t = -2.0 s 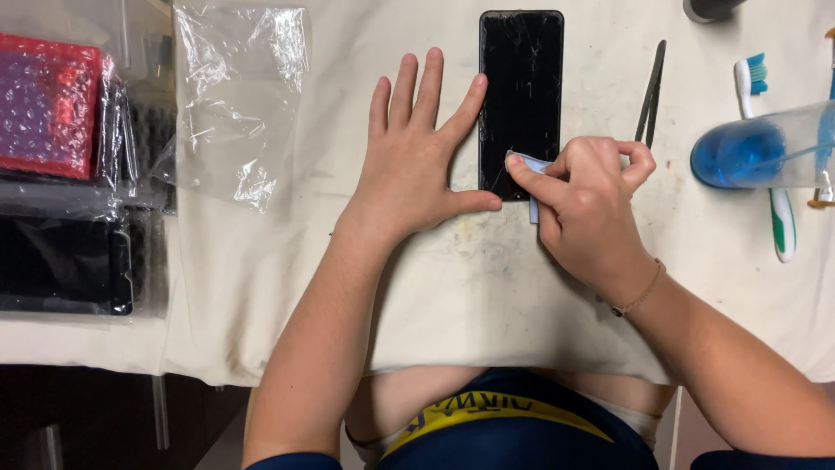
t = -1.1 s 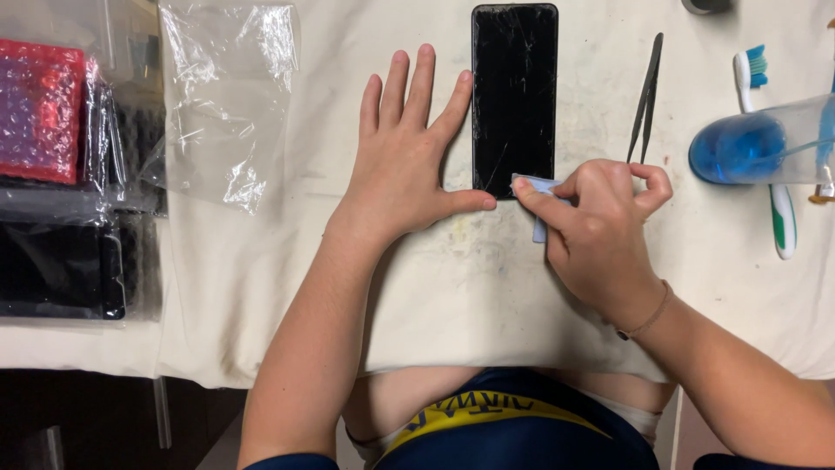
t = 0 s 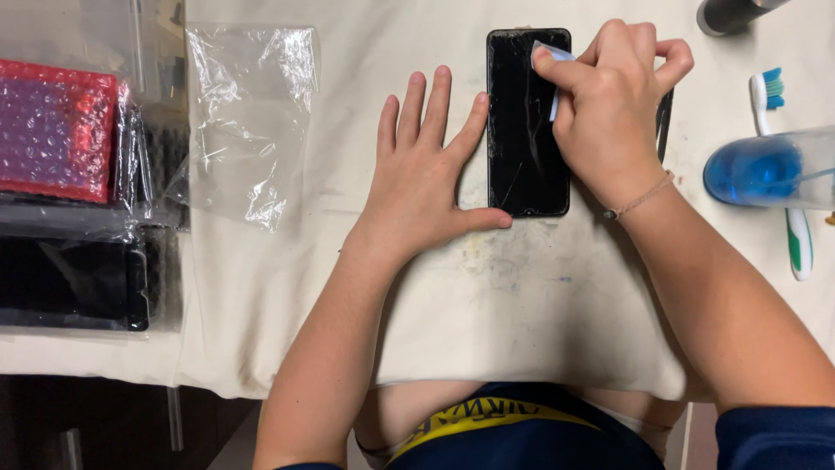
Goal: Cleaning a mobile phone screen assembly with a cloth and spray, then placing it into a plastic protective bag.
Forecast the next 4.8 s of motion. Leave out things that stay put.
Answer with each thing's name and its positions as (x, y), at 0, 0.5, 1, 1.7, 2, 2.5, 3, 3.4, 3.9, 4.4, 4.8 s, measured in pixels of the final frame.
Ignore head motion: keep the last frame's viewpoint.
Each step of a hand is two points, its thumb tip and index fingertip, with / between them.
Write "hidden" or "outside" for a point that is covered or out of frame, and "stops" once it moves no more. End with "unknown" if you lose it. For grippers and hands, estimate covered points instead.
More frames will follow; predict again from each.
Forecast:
black phone screen assembly: (528, 123) (529, 125) (530, 125) (547, 98) (548, 98) (537, 84) (533, 86) (531, 87) (535, 88) stops
light blue cleaning cloth: (557, 64) (571, 75) (572, 136) (579, 197) (536, 166) (492, 149) (463, 99) (462, 90) (486, 105) (510, 152) (528, 141)
left hand: (512, 226)/(485, 95) (512, 224)/(483, 96) (510, 221)/(484, 97) (460, 138)/(462, 84) (529, 207)/(454, 100) (499, 186)/(440, 114) (493, 180)/(440, 110) (489, 181)/(443, 107) (494, 183)/(456, 90) stops
right hand: (571, 66)/(529, 60) (588, 45)/(549, 35) (593, 150)/(541, 135) (585, 188)/(565, 170) (542, 164)/(525, 140) (495, 164)/(479, 161) (470, 108)/(450, 109) (480, 103)/(461, 104) (498, 126)/(471, 114) (522, 173)/(492, 164) (539, 159)/(507, 149)

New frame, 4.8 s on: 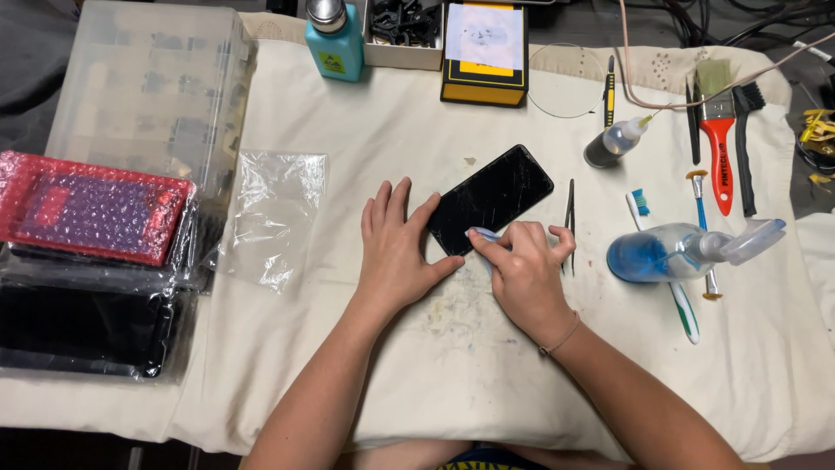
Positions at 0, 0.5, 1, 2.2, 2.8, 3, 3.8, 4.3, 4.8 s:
light blue cleaning cloth: (487, 236) (474, 227) (454, 204) (489, 228) (504, 225) (494, 204) (494, 174) (514, 211) (521, 194)
right hand: (496, 249)/(472, 242) (481, 236)/(462, 233) (461, 213)/(438, 205) (497, 241)/(474, 231) (514, 224)/(490, 218) (504, 213)/(479, 206) (496, 187)/(478, 179) (521, 225)/(497, 212) (526, 206)/(505, 200)

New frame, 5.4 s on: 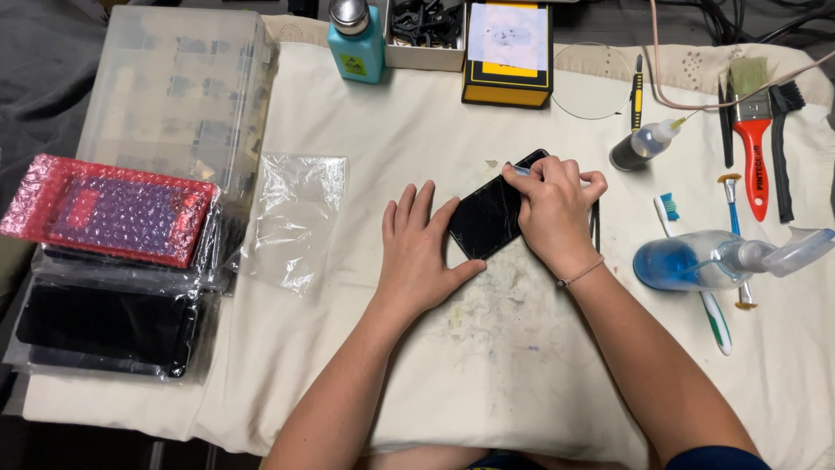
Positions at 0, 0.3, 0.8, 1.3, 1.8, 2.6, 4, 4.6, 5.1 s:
light blue cleaning cloth: (522, 171) (530, 163) (538, 172) (559, 202) (562, 191) (541, 158) (534, 152) (470, 196) (462, 229)
right hand: (525, 183)/(502, 176) (531, 177)/(512, 172) (539, 183)/(520, 175) (564, 215)/(543, 203) (566, 202)/(547, 195) (537, 165)/(525, 167) (536, 182)/(523, 157) (480, 242)/(457, 202) (482, 292)/(455, 234)

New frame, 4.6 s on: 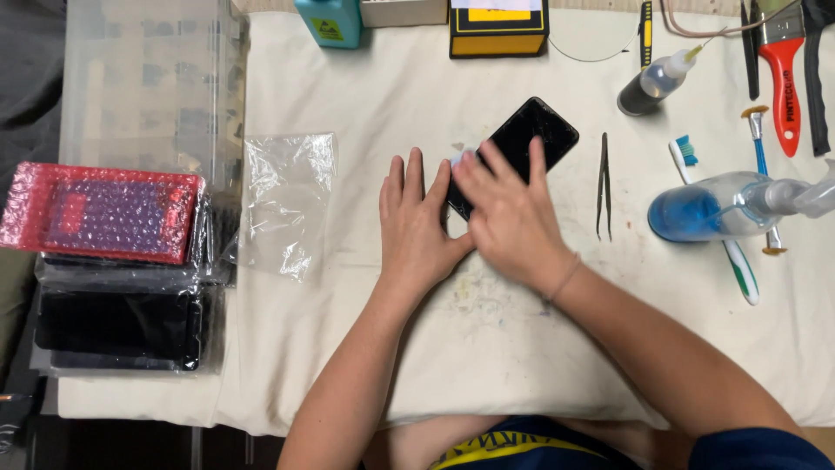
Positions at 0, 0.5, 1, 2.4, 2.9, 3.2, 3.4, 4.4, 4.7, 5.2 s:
black phone screen assembly: (511, 158) (512, 157) (515, 165) (522, 162) (532, 143) (520, 129) (509, 128) (512, 196) (522, 198) (562, 136)
light blue cleaning cloth: (463, 161) (457, 197) (591, 145) (597, 165) stops
clear plastic bag: (287, 206) (287, 206) (287, 206) (287, 206) (287, 206) (287, 206) (287, 206) (324, 216) (407, 283) (473, 281)
left hand: (485, 228)/(443, 165) (488, 230)/(438, 161) (446, 181)/(444, 175) (526, 210)/(487, 153) (524, 193)/(489, 144) (527, 193)/(414, 159) (523, 194)/(407, 169) (315, 163)/(314, 158) (372, 204)/(329, 220) (457, 172)/(460, 164)
right hand: (477, 209)/(450, 169) (483, 261)/(449, 203) (568, 155)/(586, 143) outside outside unknown

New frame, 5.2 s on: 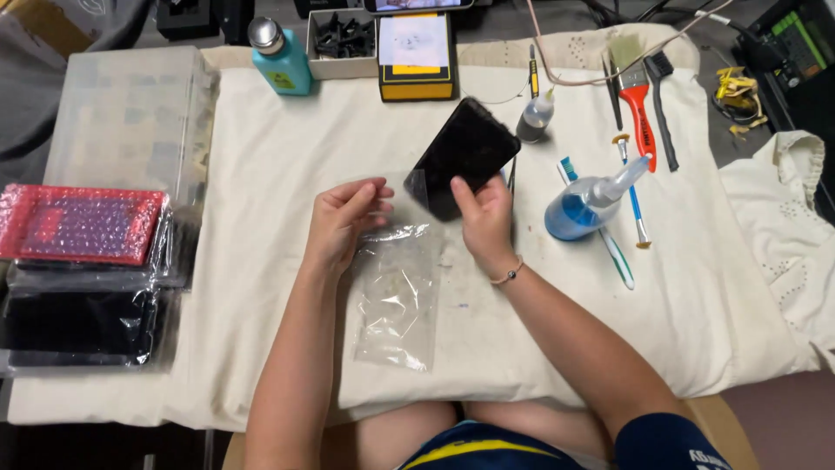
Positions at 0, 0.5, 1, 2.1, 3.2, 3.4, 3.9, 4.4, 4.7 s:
black phone screen assembly: (462, 158) (468, 96) (444, 110) (406, 168) (390, 180) (389, 181) (383, 189) (427, 190) (451, 180)
clear plastic bag: (397, 281) (412, 282) (413, 281) (383, 214) (360, 209) (361, 207) (333, 187) (373, 242) (394, 244)
left hand: (374, 185)/(381, 181) (402, 201)/(395, 183) (406, 200)/(400, 184) (345, 203)/(363, 187) (362, 189)/(356, 185) (362, 190)/(356, 185) (366, 196)/(360, 191) (382, 211)/(378, 212) (409, 205)/(413, 206)
right hand: (461, 183)/(469, 163) (468, 114)/(474, 100) (446, 129)/(451, 115) (459, 124)/(433, 115) (427, 155)/(415, 128) (424, 154)/(415, 128) (423, 157)/(411, 134) (471, 142)/(471, 121) (491, 128)/(494, 94)

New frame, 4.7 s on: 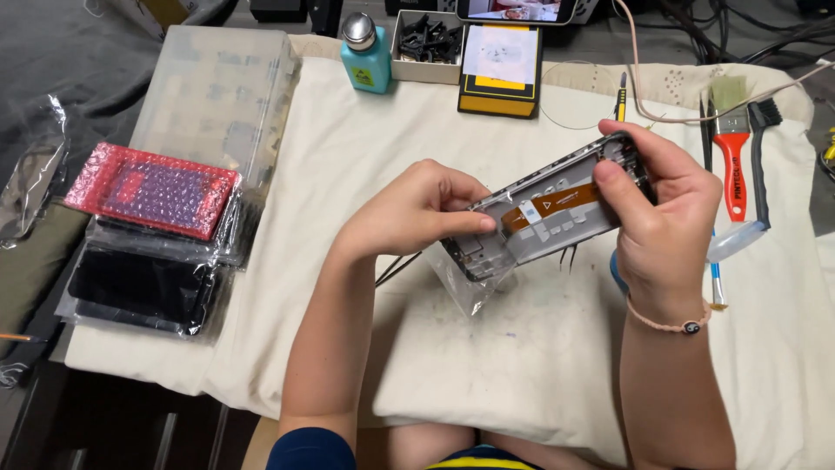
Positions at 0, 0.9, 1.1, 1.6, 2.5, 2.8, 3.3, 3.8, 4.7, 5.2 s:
black phone screen assembly: (543, 208) (556, 220) (538, 230) (561, 224) (512, 188) (506, 205) (505, 221) (514, 223) (492, 195) (493, 205)
clear plastic bag: (471, 264) (494, 277) (498, 264) (516, 255) (506, 208) (508, 206) (508, 197) (527, 201) (498, 194) (494, 205)
left hand: (495, 227)/(496, 228) (537, 242)/(515, 247) (546, 221)/(513, 235) (550, 225)/(515, 245) (506, 147)/(504, 162) (506, 150)/(520, 159) (514, 191)/(520, 126) (504, 184)/(525, 171) (470, 160)/(476, 157) (474, 194)/(460, 148)
right hand: (599, 161)/(607, 126) (601, 170)/(612, 132) (556, 198)/(555, 159) (585, 189)/(617, 160) (556, 170)/(582, 129) (562, 162)/(566, 159) (570, 169)/(580, 169) (617, 166)/(606, 149) (548, 162)/(538, 175) (528, 195)/(546, 193)

